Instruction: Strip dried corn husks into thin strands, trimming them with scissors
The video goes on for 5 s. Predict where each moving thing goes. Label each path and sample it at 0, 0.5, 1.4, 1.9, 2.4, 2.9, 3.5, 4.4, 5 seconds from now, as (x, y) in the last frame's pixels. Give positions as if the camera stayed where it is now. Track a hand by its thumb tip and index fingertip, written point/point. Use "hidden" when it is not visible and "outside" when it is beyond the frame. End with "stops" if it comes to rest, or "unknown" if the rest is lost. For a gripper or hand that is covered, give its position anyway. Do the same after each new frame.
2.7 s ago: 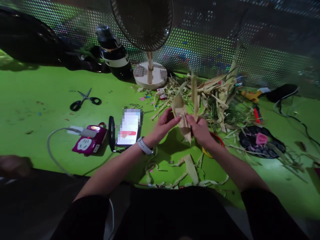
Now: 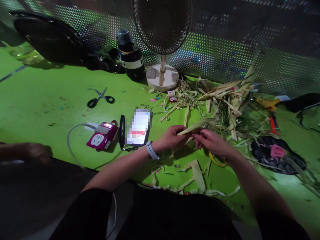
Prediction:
wide dried corn husk: (193, 129) (197, 134) (192, 141) (208, 126) (209, 121) (192, 130) (192, 128) (193, 132) (193, 136)
left hand: (190, 136)/(188, 136) (186, 140)/(188, 139) (201, 146)/(195, 141) (200, 146)/(195, 149) (201, 150)/(197, 160) (193, 133)/(185, 129) (195, 138)/(187, 132) (192, 131)/(186, 135) (191, 135)/(186, 139)
right hand: (192, 136)/(194, 142) (193, 136)/(195, 139) (194, 131)/(201, 140) (204, 125)/(205, 130) (203, 127)/(202, 131) (194, 130)/(198, 133) (191, 133)/(197, 137) (191, 134)/(191, 132) (190, 136)/(190, 135)

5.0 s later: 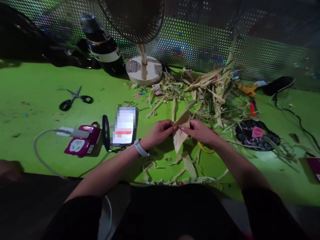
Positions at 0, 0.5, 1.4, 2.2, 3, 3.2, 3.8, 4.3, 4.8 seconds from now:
wide dried corn husk: (181, 128) (182, 129) (180, 128) (179, 129) (179, 129) (178, 127) (259, 141) (178, 128) (177, 131)
curled corn husk strip: hidden hidden hidden hidden hidden hidden (163, 120) (165, 112) (165, 112)
left hand: (179, 128)/(174, 132) (178, 130)/(174, 135) (175, 131)/(172, 135) (175, 130)/(172, 133) (173, 132)/(172, 135) (172, 132)/(173, 135) (162, 113)/(161, 118) (176, 122)/(173, 125) (177, 128)/(172, 132)

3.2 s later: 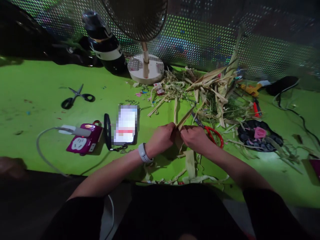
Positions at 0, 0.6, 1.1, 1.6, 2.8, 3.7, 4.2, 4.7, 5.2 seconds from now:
wide dried corn husk: (180, 127) (265, 143) (180, 127) (179, 130) (176, 129) (177, 129) (267, 91) (171, 128) (172, 119)
curled corn husk strip: hidden (165, 119) (168, 111) (168, 111) (168, 111) (168, 111) hidden hidden hidden
forked corn husk strip: hidden hidden hidden hidden hidden hidden (163, 117) (163, 128) hidden
left hand: (174, 132)/(174, 134) (164, 112)/(162, 117) (178, 121)/(175, 124) (179, 127)/(174, 131) (174, 128)/(169, 133) (173, 131)/(172, 134) (156, 107)/(155, 113) (166, 122)/(163, 121) (170, 128)/(166, 121)
right hand: (182, 132)/(182, 133) (253, 123)/(250, 123) (175, 131)/(176, 128) (178, 128)/(180, 129) (180, 127)/(181, 131) (180, 129)/(180, 131) (266, 87)/(264, 91) (172, 127)/(173, 127) (175, 124)/(177, 117)

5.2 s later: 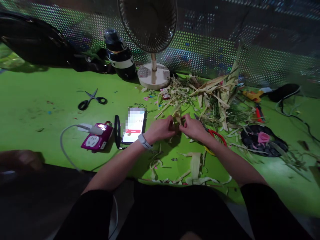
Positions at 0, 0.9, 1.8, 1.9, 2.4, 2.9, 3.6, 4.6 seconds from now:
wide dried corn husk: (177, 121) (182, 120) (186, 122) (185, 123) (194, 114) (189, 119) (188, 115) (182, 123)
left hand: (175, 130)/(171, 123) (187, 125)/(184, 124) (185, 124)/(182, 125) (185, 123)/(181, 126) (190, 131)/(184, 134) (194, 140)/(190, 140) (186, 125)/(182, 130) (188, 130)/(183, 128)
right hand: (180, 126)/(182, 120) (188, 137)/(185, 132) (188, 132)/(189, 130) (186, 133)/(188, 132) (191, 124)/(195, 124) (190, 128)/(191, 129) (187, 127)/(190, 131) (188, 133)/(190, 135)

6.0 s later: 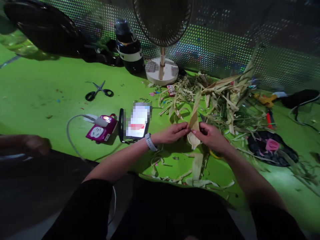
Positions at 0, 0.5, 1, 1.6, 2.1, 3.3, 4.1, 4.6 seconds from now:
wide dried corn husk: (194, 124) (189, 131) (200, 125) (216, 116) (203, 126) (188, 130) (187, 134) (188, 136)
left hand: (192, 132)/(189, 136) (185, 133)/(182, 136) (202, 132)/(192, 137) (215, 134)/(207, 130) (195, 141)/(189, 141) (191, 139)/(183, 145) (187, 141)/(182, 144) (186, 147)/(185, 151)
right hand: (190, 133)/(190, 133) (188, 141)/(189, 145) unknown

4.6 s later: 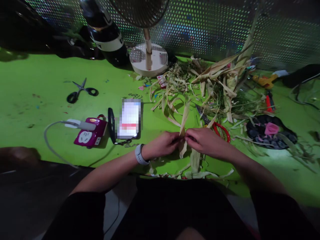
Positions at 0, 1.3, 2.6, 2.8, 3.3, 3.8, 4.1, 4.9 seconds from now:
wide dried corn husk: (183, 130) (182, 128) (188, 152) (181, 163) (164, 125) (164, 113) (165, 118) (157, 109)
thin corn husk strand: hidden hidden (212, 112) (287, 96) hidden hidden hidden hidden
left hand: (182, 142)/(181, 145) (185, 141)/(182, 143) (186, 167)/(190, 169) (184, 170)/(190, 174) (170, 127)/(171, 127) (170, 121)/(170, 125) (168, 113)/(171, 117) (158, 106)/(161, 103)
right hand: (186, 139)/(187, 142) (187, 138)/(189, 141) (217, 111)/(215, 113) (284, 84)/(278, 86) (174, 122)/(178, 122) (172, 131)/(174, 135) (167, 137)/(173, 143) (186, 116)/(188, 115)

